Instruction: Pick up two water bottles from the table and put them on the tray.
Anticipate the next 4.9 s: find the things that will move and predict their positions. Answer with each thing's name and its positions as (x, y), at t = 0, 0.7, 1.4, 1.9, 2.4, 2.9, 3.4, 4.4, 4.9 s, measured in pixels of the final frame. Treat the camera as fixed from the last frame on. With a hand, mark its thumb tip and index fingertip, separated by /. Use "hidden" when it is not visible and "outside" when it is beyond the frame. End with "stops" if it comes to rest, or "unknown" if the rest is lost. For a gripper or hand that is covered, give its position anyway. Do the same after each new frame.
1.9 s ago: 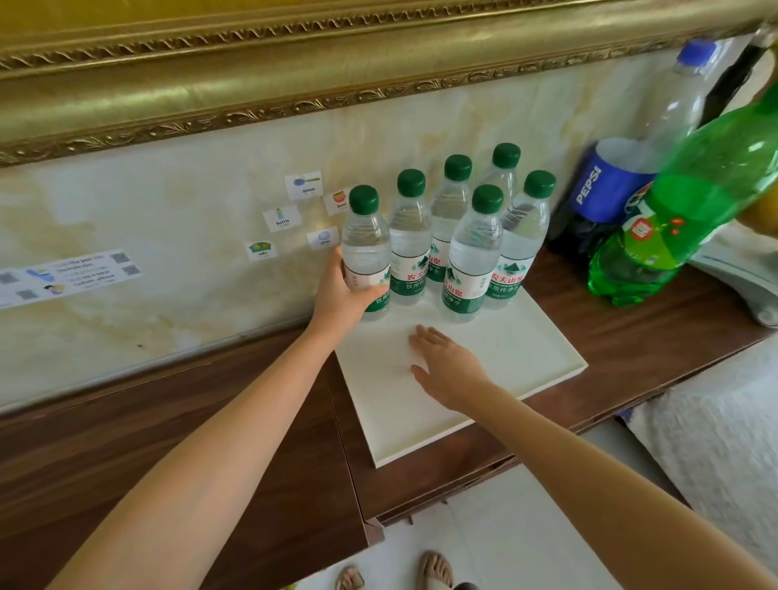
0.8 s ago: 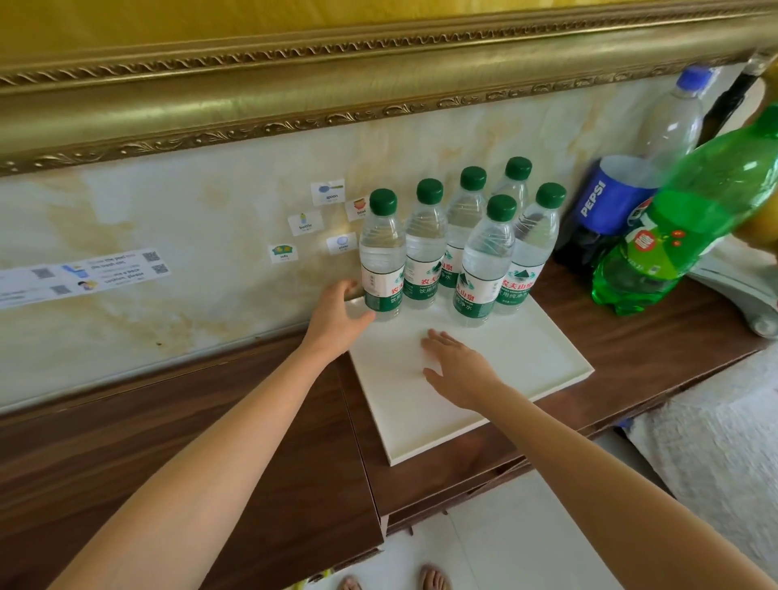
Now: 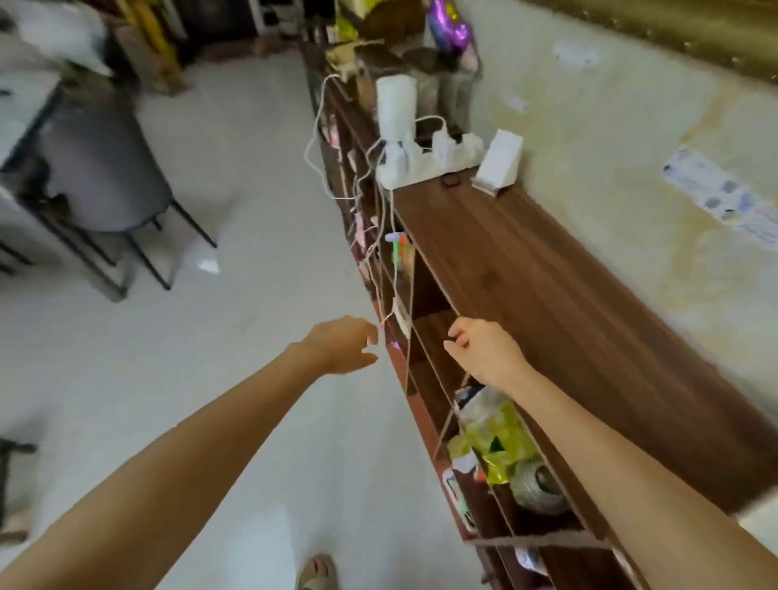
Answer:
left hand: (378, 353)/(378, 339) outside outside outside outside outside outside outside outside
right hand: (444, 340)/(449, 339) (26, 292)/(41, 287) outside outside outside outside outside outside outside

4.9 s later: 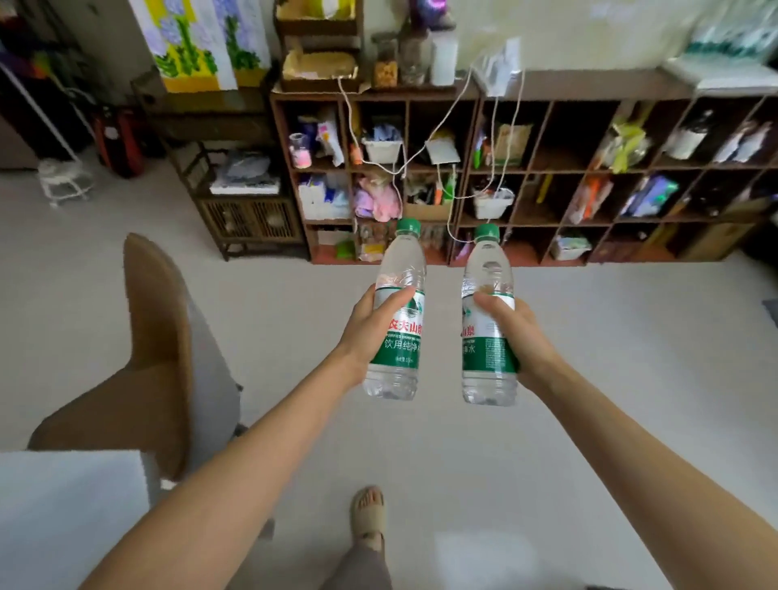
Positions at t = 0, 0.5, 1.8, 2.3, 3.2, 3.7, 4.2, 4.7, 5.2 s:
clear water bottle with green cap: (397, 311) (553, 164) (746, 40) (740, 16) (728, 14) (729, 13) (736, 11) (730, 20) (732, 19)
clear water bottle with green cap: (489, 316) (622, 189) outside (761, 27) (748, 27) (739, 29) stops
left hand: (413, 293)/(410, 292) (573, 153)/(568, 154) (759, 36)/(754, 42) (740, 17)/(736, 16) (722, 21)/(717, 17) (720, 21)/(713, 18) (729, 33)/(722, 19) (715, 50)/(705, 39) (717, 50)/(705, 41)
right hand: (471, 301)/(472, 300) (610, 166)/(619, 169) outside (754, 22)/(767, 14) (749, 27)/outside (744, 26)/outside (743, 27)/outside stops

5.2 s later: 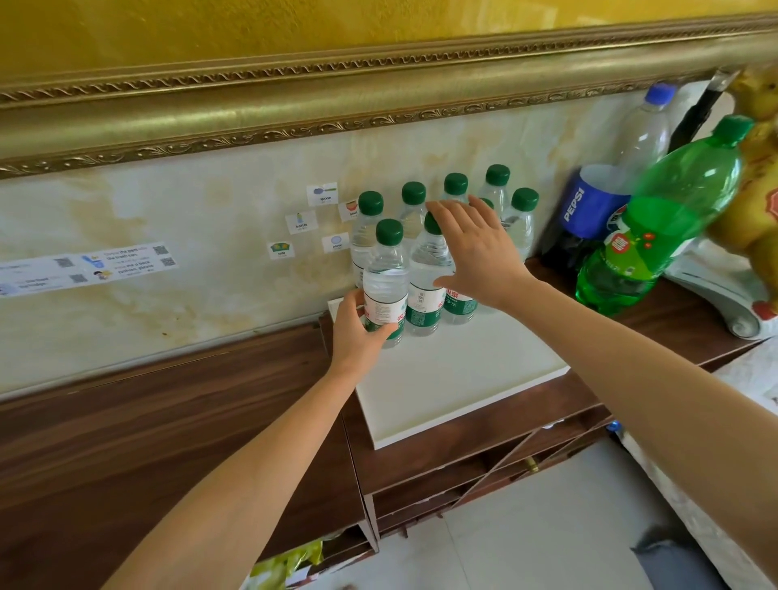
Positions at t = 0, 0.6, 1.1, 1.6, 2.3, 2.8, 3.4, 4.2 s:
clear water bottle with green cap: (385, 285) (385, 288) (402, 291) hidden hidden hidden hidden hidden
left hand: (398, 322)/(370, 291) (390, 322)/(368, 287) (271, 443)/(264, 423) unknown
right hand: (430, 282)/(432, 200) (434, 264)/(445, 200) (331, 387)/(306, 360) outside unknown

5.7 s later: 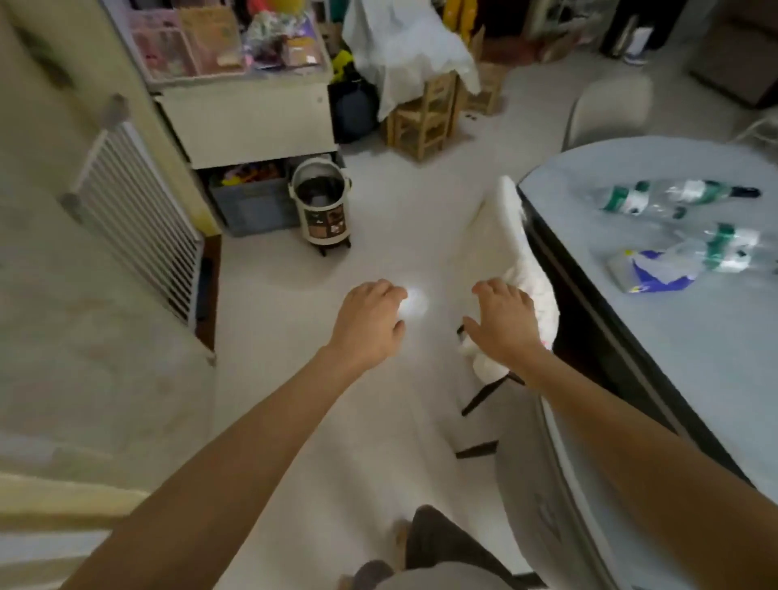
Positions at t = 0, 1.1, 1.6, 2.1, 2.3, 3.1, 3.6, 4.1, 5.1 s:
clear water bottle with green cap: (742, 238) (742, 238) (742, 238) (735, 243) (738, 247) (740, 177) (685, 266) outside hidden
clear water bottle with green cap: (733, 259) (733, 259) (722, 259) (729, 291) (729, 295) (747, 261) (635, 375) outside hidden
left hand: (401, 317)/(403, 290) (637, 165)/(655, 156) (716, 206)/(738, 197) (742, 247)/(757, 232) (731, 254)/(763, 233) (744, 178)/(776, 166) (684, 272)/(748, 276) outside unknown
right hand: (466, 313)/(476, 288) (671, 208)/(703, 214) (722, 232)/(770, 246) (720, 269)/outside (724, 272)/outside (746, 212)/outside (663, 304)/(690, 365) outside unknown

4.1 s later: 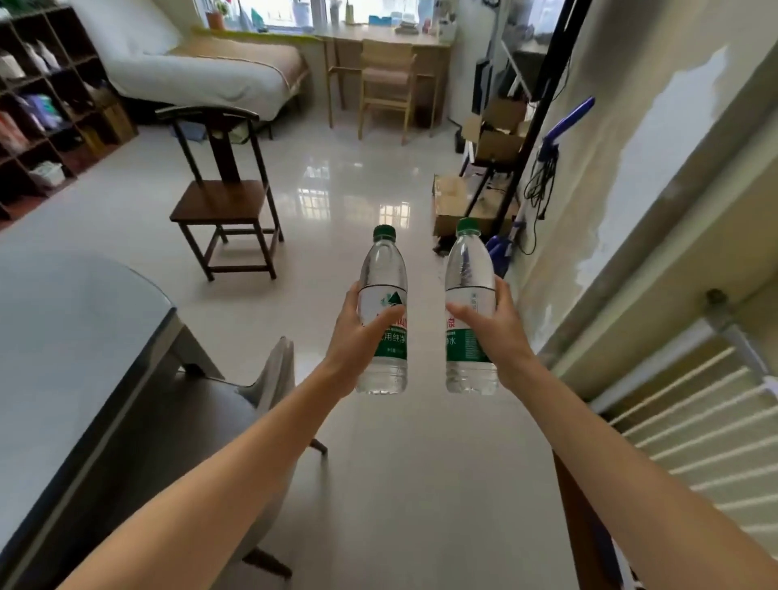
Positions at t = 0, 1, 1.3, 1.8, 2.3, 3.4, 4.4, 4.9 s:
clear water bottle with green cap: (383, 311) (390, 109) (361, 82) (326, 46) (280, 21) outside outside outside
clear water bottle with green cap: (470, 309) (430, 92) (396, 63) (353, 25) (304, 5) outside outside outside
left hand: (402, 307)/(376, 279) (398, 99)/(386, 94) (370, 71)/(357, 67) (331, 35)/(323, 33) (285, 13)/(279, 7) outside outside outside
right hand: (448, 304)/(475, 276) (421, 96)/(432, 92) (388, 68)/(395, 68) (346, 31)/(353, 30) (298, 11)/(302, 10) outside outside outside

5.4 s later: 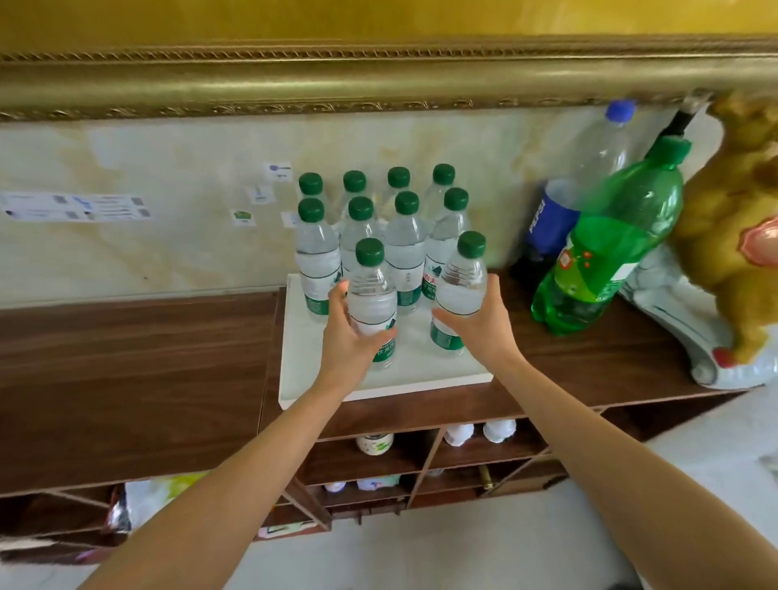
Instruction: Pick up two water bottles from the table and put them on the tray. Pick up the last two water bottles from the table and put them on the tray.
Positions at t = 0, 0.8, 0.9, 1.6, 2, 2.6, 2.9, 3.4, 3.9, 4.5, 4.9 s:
clear water bottle with green cap: (372, 304) (385, 291) (390, 288) (406, 281) (405, 280) (415, 279) (415, 279) hidden hidden hidden hidden
clear water bottle with green cap: (458, 294) (459, 278) (459, 278) (460, 277) (461, 277) (460, 281) hidden hidden hidden hidden hidden
left hand: (398, 334)/(355, 284) (400, 333)/(372, 297) (406, 328)/(380, 295) (422, 320)/(395, 286) (423, 321)/(395, 285) (298, 419)/(292, 395) outside unknown
right hand: (431, 310)/(468, 279) (441, 315)/(468, 284) (441, 316)/(467, 283) (443, 317)/(466, 285) (444, 317)/(465, 284) (373, 372)/(372, 354) (141, 569)/(143, 529) unknown

